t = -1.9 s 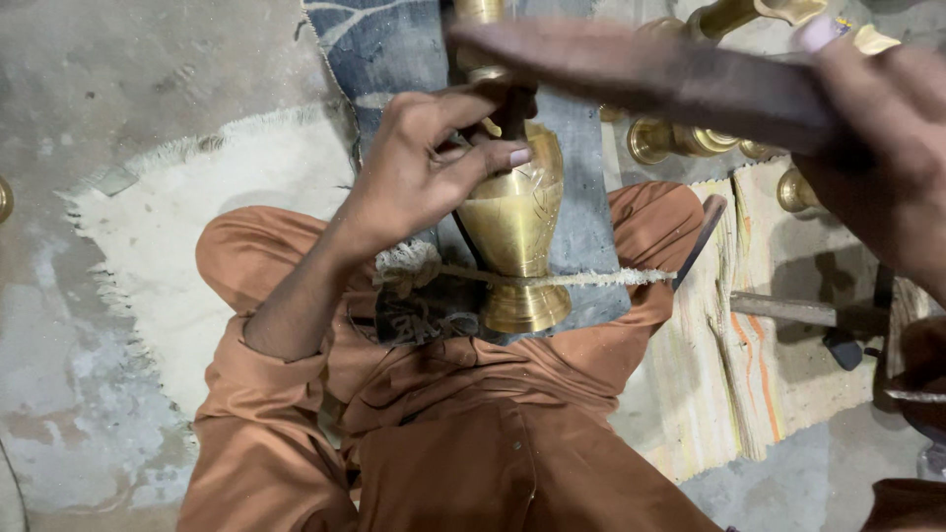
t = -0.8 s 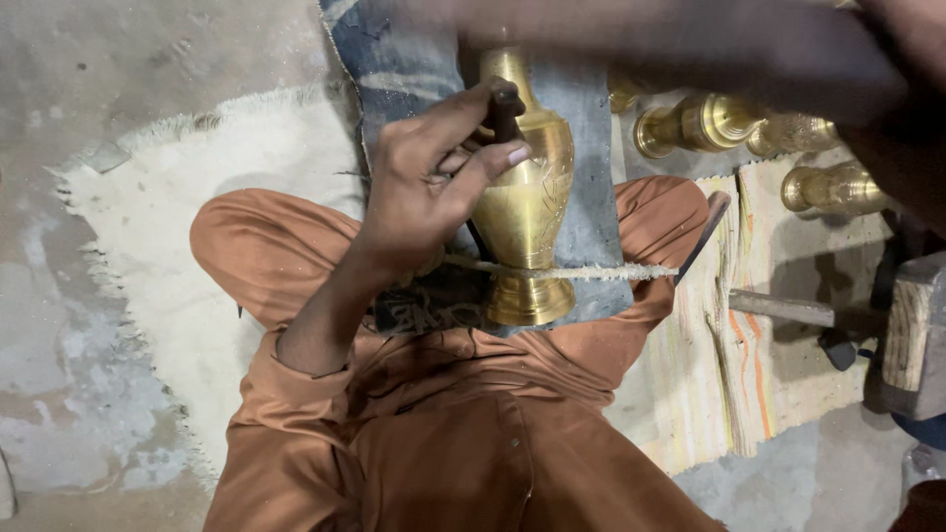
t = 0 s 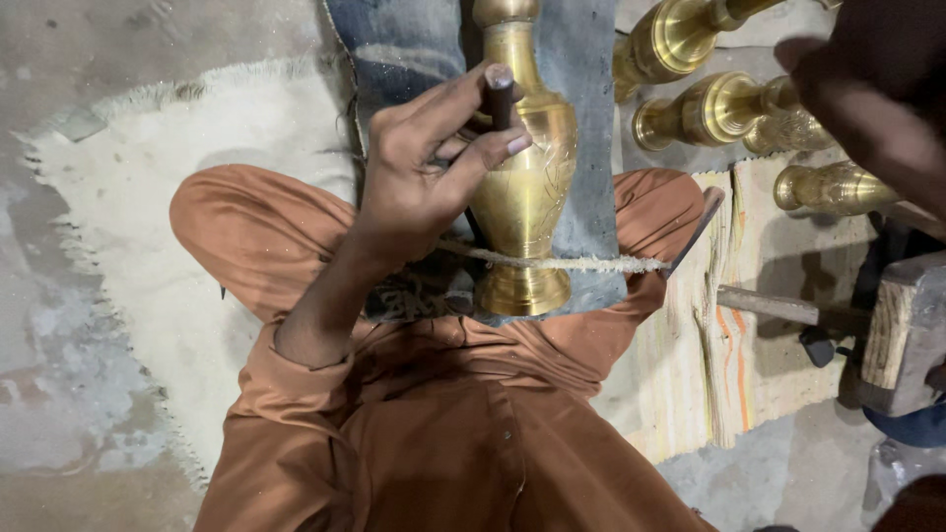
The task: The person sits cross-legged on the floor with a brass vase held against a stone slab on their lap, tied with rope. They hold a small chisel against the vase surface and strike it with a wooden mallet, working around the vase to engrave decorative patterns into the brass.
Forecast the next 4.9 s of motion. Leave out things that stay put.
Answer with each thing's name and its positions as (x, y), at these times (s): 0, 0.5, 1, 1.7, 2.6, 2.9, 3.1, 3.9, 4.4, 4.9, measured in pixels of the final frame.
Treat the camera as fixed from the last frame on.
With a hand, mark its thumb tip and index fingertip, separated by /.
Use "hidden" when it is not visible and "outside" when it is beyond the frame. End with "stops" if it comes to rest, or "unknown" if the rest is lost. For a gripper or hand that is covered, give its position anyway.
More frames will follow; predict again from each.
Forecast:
small metal chisel: (501, 100) (497, 113) (490, 118) (490, 141) (482, 166) (498, 143) (510, 127) (560, 55) (568, 76) (554, 61)
flat wooden mallet stick: (887, 37) (624, 54) (611, 35) (811, 65) (640, 80) (610, 146) (615, 145) (732, 90) (780, 76) (746, 49)
left hand: (517, 139)/(517, 81) (512, 154)/(512, 122) (508, 158)/(505, 135) (499, 172)/(497, 150) (481, 181)/(500, 160) (484, 185)/(494, 167) (485, 191)/(490, 168) (546, 119)/(586, 37) (548, 132)/(593, 67) (539, 118)/(570, 43)
right hand: (813, 88)/(796, 46) (785, 99)/(766, 68) (760, 104)/(799, 50) (757, 111)/(763, 6) (809, 133)/(775, 59) (778, 157)/(763, 67) (794, 160)/(755, 64) (721, 197)/(783, 138) (725, 163)/(793, 104) (722, 124)/(778, 69)

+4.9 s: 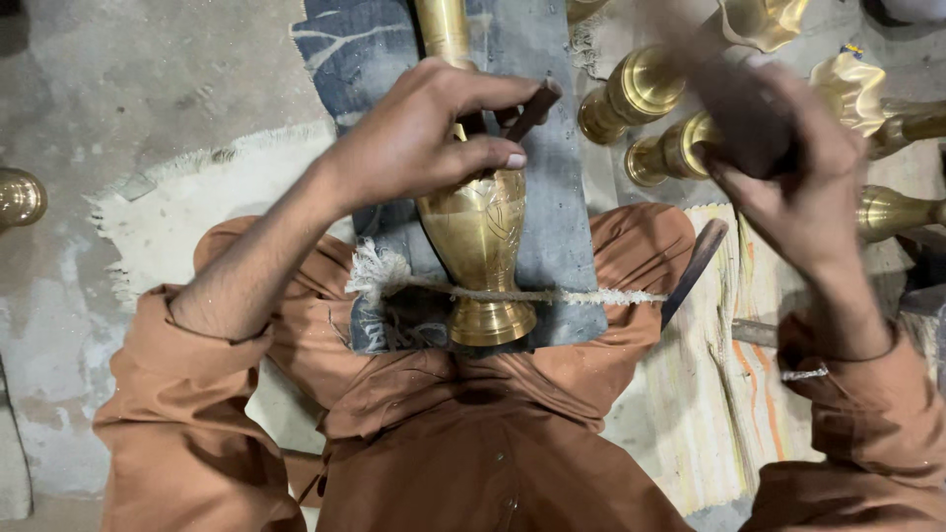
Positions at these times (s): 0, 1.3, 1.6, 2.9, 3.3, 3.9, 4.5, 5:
small metal chisel: (531, 112) (502, 106) (467, 115) (426, 152) (423, 154) (427, 155) (454, 115) (307, 153)
flat wooden mallet stick: (724, 89) (714, 44) (741, 13) (500, 27) (729, 35) (509, 75) (692, 39) (769, 84)
left hand: (521, 163)/(545, 96) (512, 153)/(520, 85) (486, 147)/(468, 84) (462, 155)/(424, 121) (461, 160)/(419, 126) (464, 155)/(448, 155) (487, 136)/(468, 131) (371, 172)/(360, 155)
right hand: (711, 159)/(757, 105) (720, 130)/(739, 36) (710, 65)/outside (718, 68)/(714, 51) (690, 61)/(691, 52) (666, 62)/(679, 41) (732, 83)/(758, 48) (742, 175)/(786, 88)

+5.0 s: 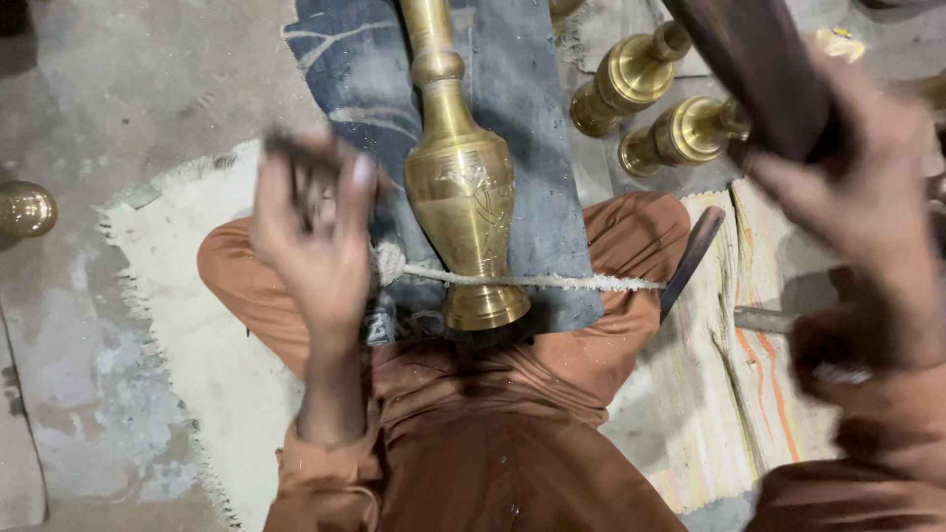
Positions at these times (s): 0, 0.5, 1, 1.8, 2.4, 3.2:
small metal chisel: (303, 152) hidden hidden (400, 177) (442, 137) (450, 138)
flat wooden mallet stick: (754, 66) (663, 179) (686, 186) (753, 145) (691, 89) (645, 62)
engraved brass vase: (461, 189) (459, 182) (467, 161) (470, 183) stops
left hand: (365, 169)/(354, 153) (457, 320)/(492, 291) (478, 284)/(511, 256) (426, 195)/(419, 172) (478, 159)/(463, 129) (477, 161)/(460, 124)
right hand: (732, 159)/(770, 69) (608, 288)/(628, 274) (616, 285)/(639, 250) (670, 277)/(684, 228) (741, 164)/(748, 57) (648, 101)/(637, 73)

